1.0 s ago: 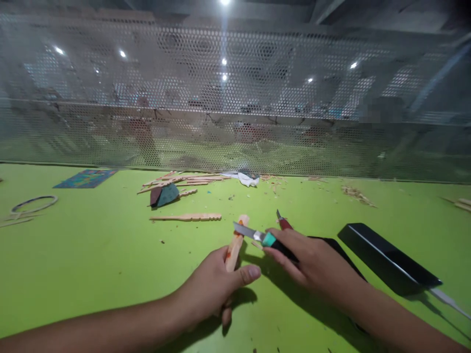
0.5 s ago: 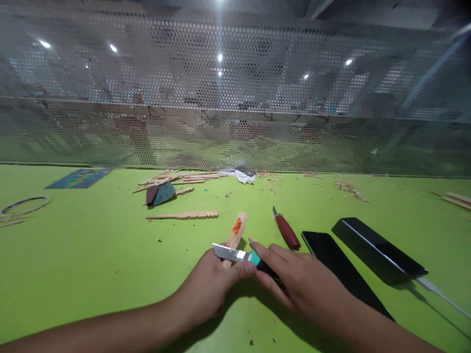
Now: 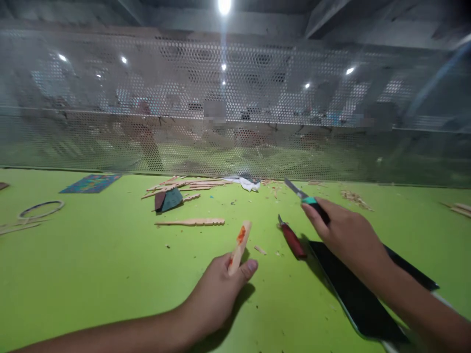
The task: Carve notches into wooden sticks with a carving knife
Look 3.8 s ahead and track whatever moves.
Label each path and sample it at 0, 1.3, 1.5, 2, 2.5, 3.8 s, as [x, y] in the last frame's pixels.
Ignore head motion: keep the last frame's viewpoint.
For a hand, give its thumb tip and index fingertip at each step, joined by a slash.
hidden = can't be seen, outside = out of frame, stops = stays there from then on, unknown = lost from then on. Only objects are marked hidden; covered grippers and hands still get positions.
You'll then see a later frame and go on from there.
flat wooden stick with orange stains: [235, 264] outside outside outside outside outside
utility knife with teal and black handle: [310, 202] [280, 334] [273, 340] outside outside [297, 343]
left hand: [260, 259]/[245, 274] [233, 350]/[227, 333] outside/[233, 329] outside/[254, 351] outside outside
right hand: [301, 209]/[300, 213] outside/[274, 323] outside/[268, 333] outside/[265, 348] outside/[263, 336] outside/[292, 319]

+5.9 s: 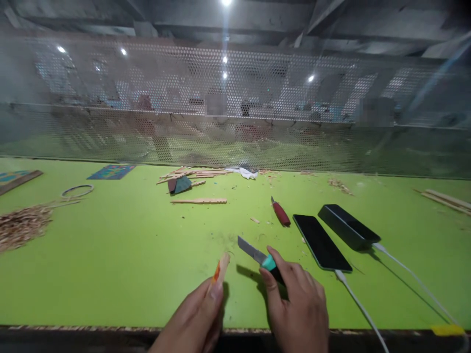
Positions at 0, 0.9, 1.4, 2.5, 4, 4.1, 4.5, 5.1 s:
utility knife with teal and black handle: [269, 264] [264, 251] [283, 248] [258, 277] [266, 265] [265, 265] [256, 278] [261, 273]
right hand: [261, 273]/[269, 251] [245, 252]/[241, 254] [261, 245]/[258, 248] [255, 287]/[252, 262] [257, 272]/[264, 253] [257, 274]/[264, 255] [251, 290]/[252, 269] [255, 282]/[258, 264]

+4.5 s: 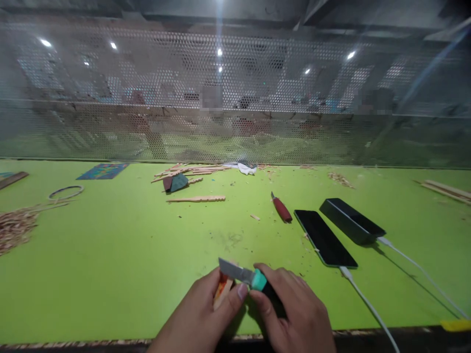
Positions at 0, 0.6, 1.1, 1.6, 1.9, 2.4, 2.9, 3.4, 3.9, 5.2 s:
utility knife with teal and black handle: [258, 280] [264, 274] [257, 283] [267, 265] [266, 269] [269, 274] [260, 285] [259, 287] [259, 281] [268, 262]
left hand: [250, 283]/[250, 287] [249, 283]/[252, 277] [250, 283]/[248, 288] [233, 272]/[234, 269] [228, 277]/[226, 264] [243, 285]/[237, 276] [248, 288]/[245, 291] [249, 291]/[239, 280] [247, 287]/[243, 289] [253, 294]/[245, 289]
right hand: [253, 294]/[254, 271] [257, 284]/[260, 264] [253, 296]/[253, 269] [259, 274]/[267, 259] [259, 280]/[266, 264] [262, 284]/[265, 264] [254, 295]/[255, 267] [253, 298]/[254, 269] [255, 285]/[258, 261] [262, 275]/[267, 255]

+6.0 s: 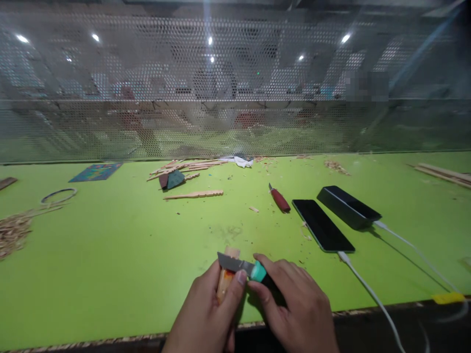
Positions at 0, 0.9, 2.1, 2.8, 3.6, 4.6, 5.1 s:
flat wooden stick with orange stains: [222, 294] [208, 280] [216, 289] [221, 289] [220, 282] [225, 289] [222, 285]
utility knife with teal and black handle: [258, 272] [267, 258] [268, 253] [266, 260] [253, 283] [273, 253] [259, 274]
left hand: [249, 271]/[247, 276] [216, 258]/[224, 247] [243, 276]/[243, 285] [240, 275]/[248, 300] [249, 284]/[246, 271] [252, 285]/[245, 305] [251, 281]/[246, 290]
right hand: [251, 284]/[253, 259] [259, 268]/[265, 250] [260, 263]/[265, 245] [259, 271]/[263, 251] [249, 292]/[248, 267] [263, 265]/[266, 248] [254, 282]/[256, 258]

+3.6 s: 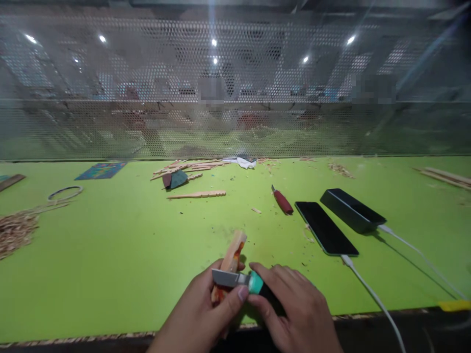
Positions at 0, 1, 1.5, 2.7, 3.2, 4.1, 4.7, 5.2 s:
utility knife with teal and black handle: [255, 283] [276, 254] [262, 275] [279, 254] [256, 284] [269, 258] [275, 251] [262, 270]
left hand: [252, 284]/[248, 271] [255, 285]/[247, 305] [253, 281]/[248, 290] [245, 274]/[240, 305] [257, 293]/[242, 301] [251, 280]/[240, 301] [248, 283]/[237, 312] [246, 276]/[241, 306]
right hand: [251, 292]/[251, 267] [266, 266]/[269, 249] [257, 282]/[258, 259] [272, 262]/[276, 245] [253, 295]/[249, 265] [264, 269]/[267, 247] [269, 260]/[272, 242] [256, 282]/[257, 256]

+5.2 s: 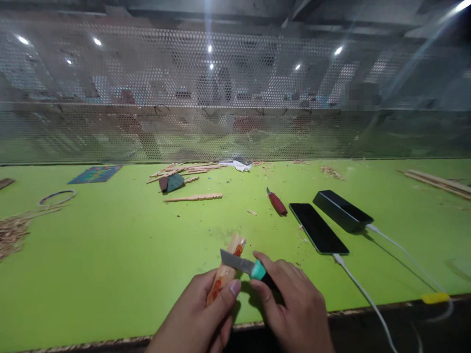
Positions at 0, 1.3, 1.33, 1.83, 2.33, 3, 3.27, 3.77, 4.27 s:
flat wooden stick with orange stains: [220, 281] hidden hidden hidden [214, 312] [221, 308] [219, 311] [215, 317] [223, 307]
utility knife with teal and black handle: [258, 271] [264, 257] [263, 257] [267, 256] [258, 265] [260, 278] [270, 251] [267, 256] [267, 264]
right hand: [253, 282]/[254, 257] [259, 268]/[261, 251] [258, 269]/[260, 252] [267, 258]/[260, 258] [256, 276]/[253, 250] [258, 292]/[251, 261] [265, 264]/[262, 245] [263, 264]/[265, 248] [263, 272]/[261, 252]

